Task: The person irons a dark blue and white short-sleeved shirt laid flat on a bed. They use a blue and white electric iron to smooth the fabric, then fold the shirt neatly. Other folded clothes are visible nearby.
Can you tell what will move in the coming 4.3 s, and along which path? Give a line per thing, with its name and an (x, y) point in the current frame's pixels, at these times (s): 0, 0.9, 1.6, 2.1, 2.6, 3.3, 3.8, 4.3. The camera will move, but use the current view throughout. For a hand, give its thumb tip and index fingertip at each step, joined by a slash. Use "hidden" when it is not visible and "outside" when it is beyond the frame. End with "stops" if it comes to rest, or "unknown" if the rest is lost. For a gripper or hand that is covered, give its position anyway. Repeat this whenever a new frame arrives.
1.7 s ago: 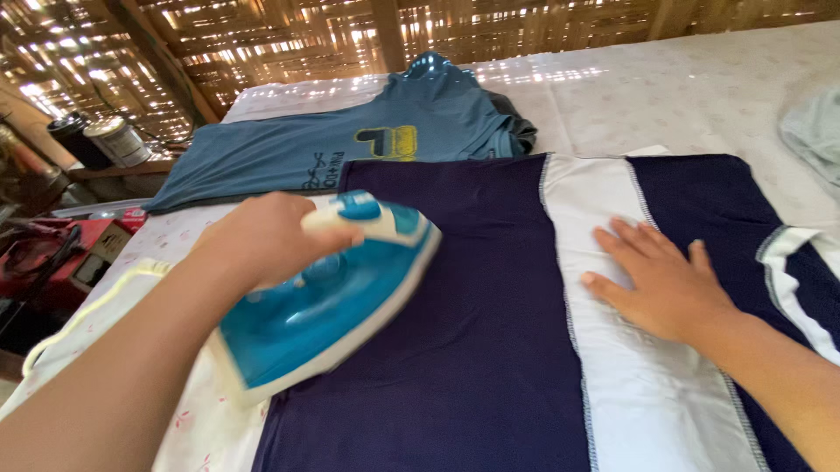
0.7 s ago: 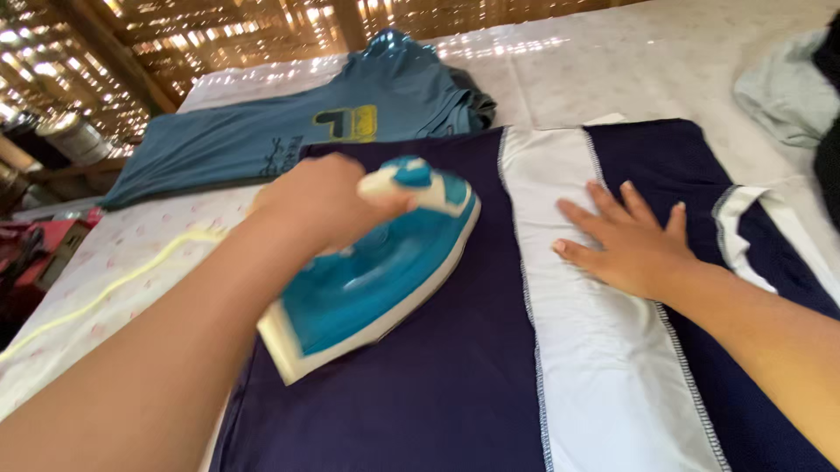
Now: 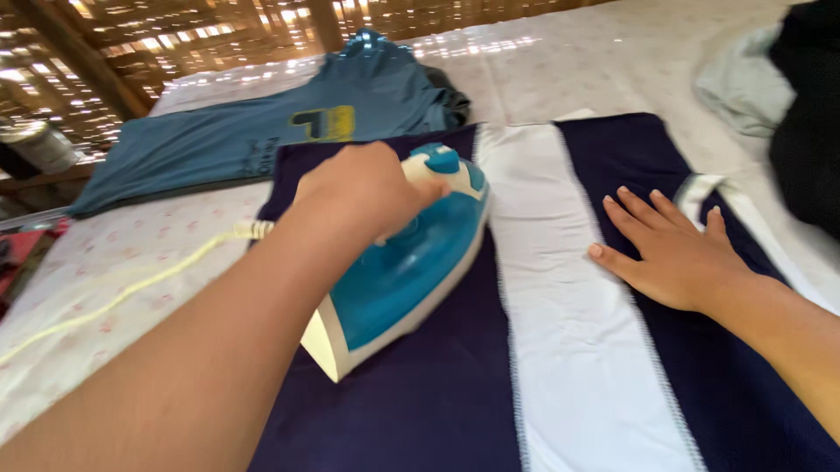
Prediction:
blue and white electric iron: (398, 256) (499, 254) (556, 219) (574, 226) (607, 220) (641, 209) (655, 227) (655, 266)
left hand: (447, 190)/(388, 213) (571, 203)/(495, 199) (620, 158)/(545, 170) (649, 185)/(570, 175) (677, 178)/(595, 167) (728, 160)/(643, 166) (746, 167)/(657, 166) (759, 220)/(657, 203)
right hand: (595, 254)/(612, 199) (655, 251)/(668, 197) (687, 255)/(691, 198) (694, 255)/(708, 197) (707, 260)/(728, 193) (720, 252)/(780, 186) (756, 311)/(765, 240) (763, 301)/(788, 232)

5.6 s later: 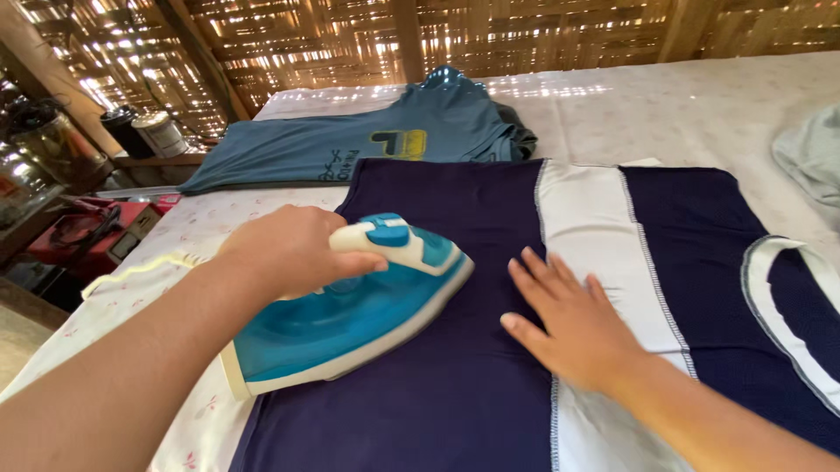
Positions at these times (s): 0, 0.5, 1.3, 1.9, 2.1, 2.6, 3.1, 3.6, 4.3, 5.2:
blue and white electric iron: (339, 302) (277, 327) (276, 310) (306, 314) (326, 305) (382, 320) (373, 317) (352, 327) (350, 355) (407, 351)
left hand: (380, 267)/(339, 264) (312, 256)/(262, 271) (306, 278)/(275, 268) (325, 310)/(310, 266) (354, 297)/(323, 268) (412, 320)/(382, 281) (409, 304)/(377, 277) (394, 323)/(360, 288) (403, 337)/(358, 313) (445, 342)/(404, 310)
right hand: (510, 322)/(515, 263) (498, 328)/(514, 267) (500, 325)/(516, 266) (576, 379)/(574, 296) (603, 385)/(603, 304) (609, 392)/(615, 306) (610, 389)/(615, 306) (637, 382)/(654, 310) (676, 400)/(704, 318) (747, 387)/(774, 321)

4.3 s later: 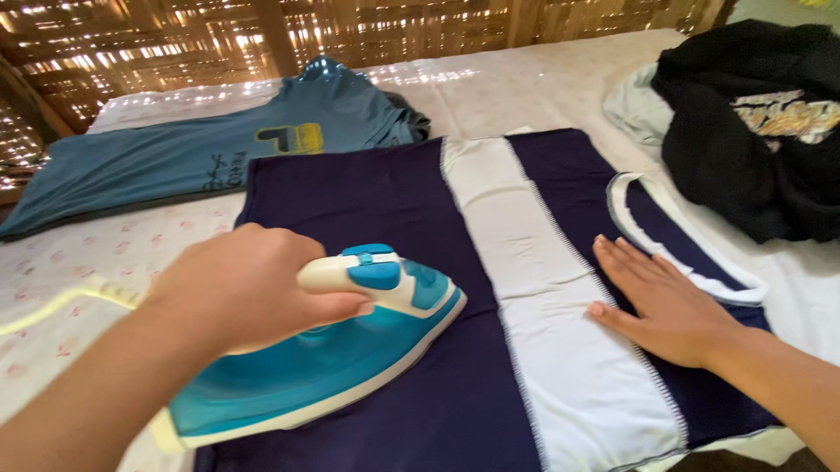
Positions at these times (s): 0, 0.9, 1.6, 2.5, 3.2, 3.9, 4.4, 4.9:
blue and white electric iron: (315, 347) (371, 328) (462, 285) (488, 259) (536, 264) (603, 214) (608, 230) (634, 252)
left hand: (366, 313)/(310, 306) (407, 308)/(357, 291) (509, 242)/(449, 231) (536, 225)/(480, 217) (568, 242)/(522, 216) (645, 173)/(598, 157) (654, 196)/(604, 182) (683, 225)/(623, 210)
right hand: (591, 309)/(596, 240) (634, 285)/(639, 231) (573, 307)/(569, 221) (576, 275)/(569, 217) (623, 247)/(616, 204) (667, 248)/(680, 209) (702, 282)/(702, 223) (715, 304)/(721, 229)

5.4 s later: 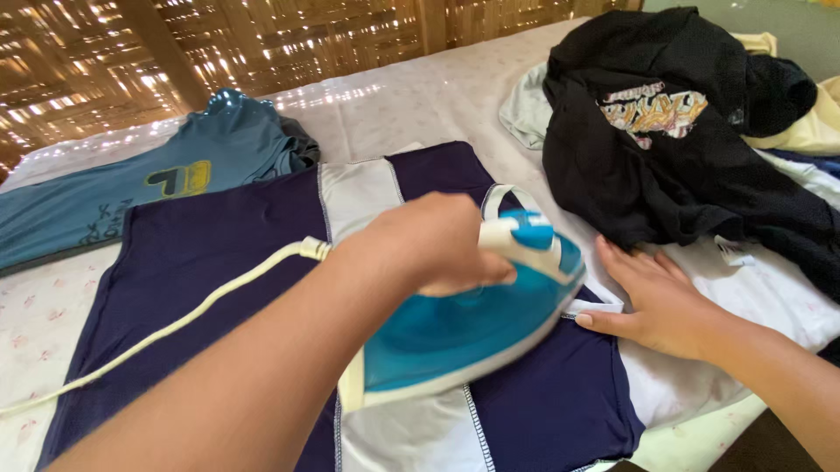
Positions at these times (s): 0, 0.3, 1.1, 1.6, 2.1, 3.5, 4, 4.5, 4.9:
blue and white electric iron: (462, 305) (474, 310) (145, 455) outside outside outside outside (26, 461) (76, 435)
left hand: (505, 281)/(457, 274) (523, 282)/(468, 262) (181, 405)/(145, 410) (44, 446)/(17, 458) outside/(53, 451) outside (13, 433)/outside (71, 404)/(35, 399) (125, 361)/(61, 392)
right hand: (582, 319)/(599, 233) (580, 313)/(596, 232) (387, 379)/(377, 300) (366, 397)/(355, 324) (363, 399)/(357, 326) (358, 371)/(351, 304) (359, 370)/(355, 303) (357, 370)/(354, 303) (419, 344)/(413, 284)

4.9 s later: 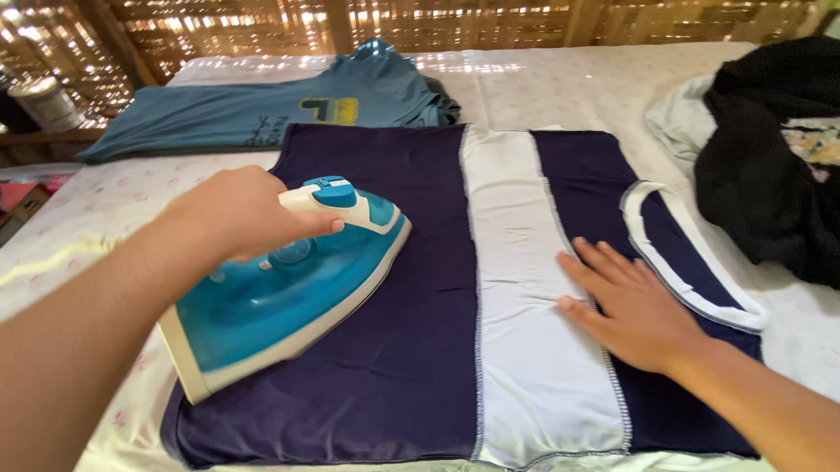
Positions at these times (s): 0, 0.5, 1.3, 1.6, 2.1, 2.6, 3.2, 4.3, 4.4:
blue and white electric iron: (286, 279) (443, 257) (471, 238) (470, 249) (491, 248) (535, 223) (564, 199) (614, 204) (607, 210)
left hand: (340, 231)/(274, 243) (504, 213)/(435, 204) (534, 195)/(468, 192) (531, 203)/(467, 198) (545, 216)/(484, 198) (584, 197)/(522, 184) (616, 165)/(554, 158) (672, 172)/(603, 166) (668, 189)/(591, 186)
right hand: (563, 303)/(561, 249) (617, 313)/(620, 258) (612, 314)/(617, 260) (612, 314)/(618, 258) (652, 289)/(647, 241) (647, 224)/(645, 189) (627, 239)/(643, 187) (686, 294)/(693, 238) (687, 294)/(700, 239)

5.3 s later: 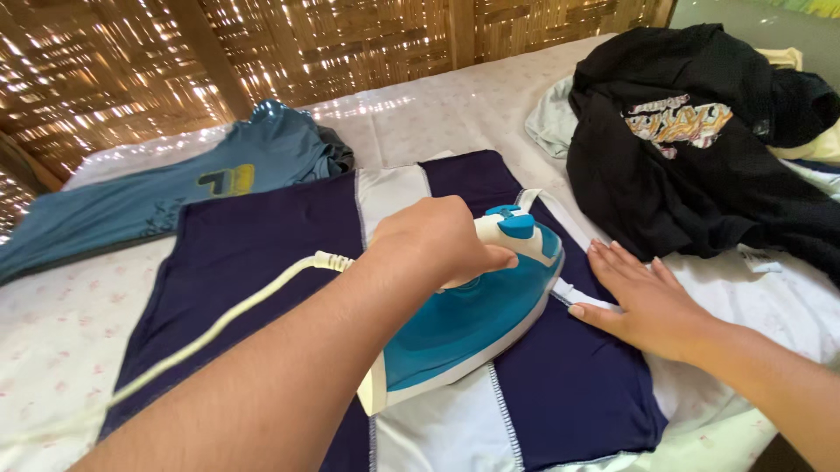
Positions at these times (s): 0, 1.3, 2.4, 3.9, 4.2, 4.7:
blue and white electric iron: (459, 302) outside (15, 457) (100, 398) (137, 352) (162, 370)
left hand: (513, 267)/(453, 252) (30, 374)/outside (39, 363)/outside (139, 341)/(84, 361) (174, 288)/(115, 323) (201, 301)/(136, 341)
right hand: (576, 312)/(589, 244) (372, 346)/(382, 281) (324, 361)/(334, 298) (408, 327)/(405, 274) stops

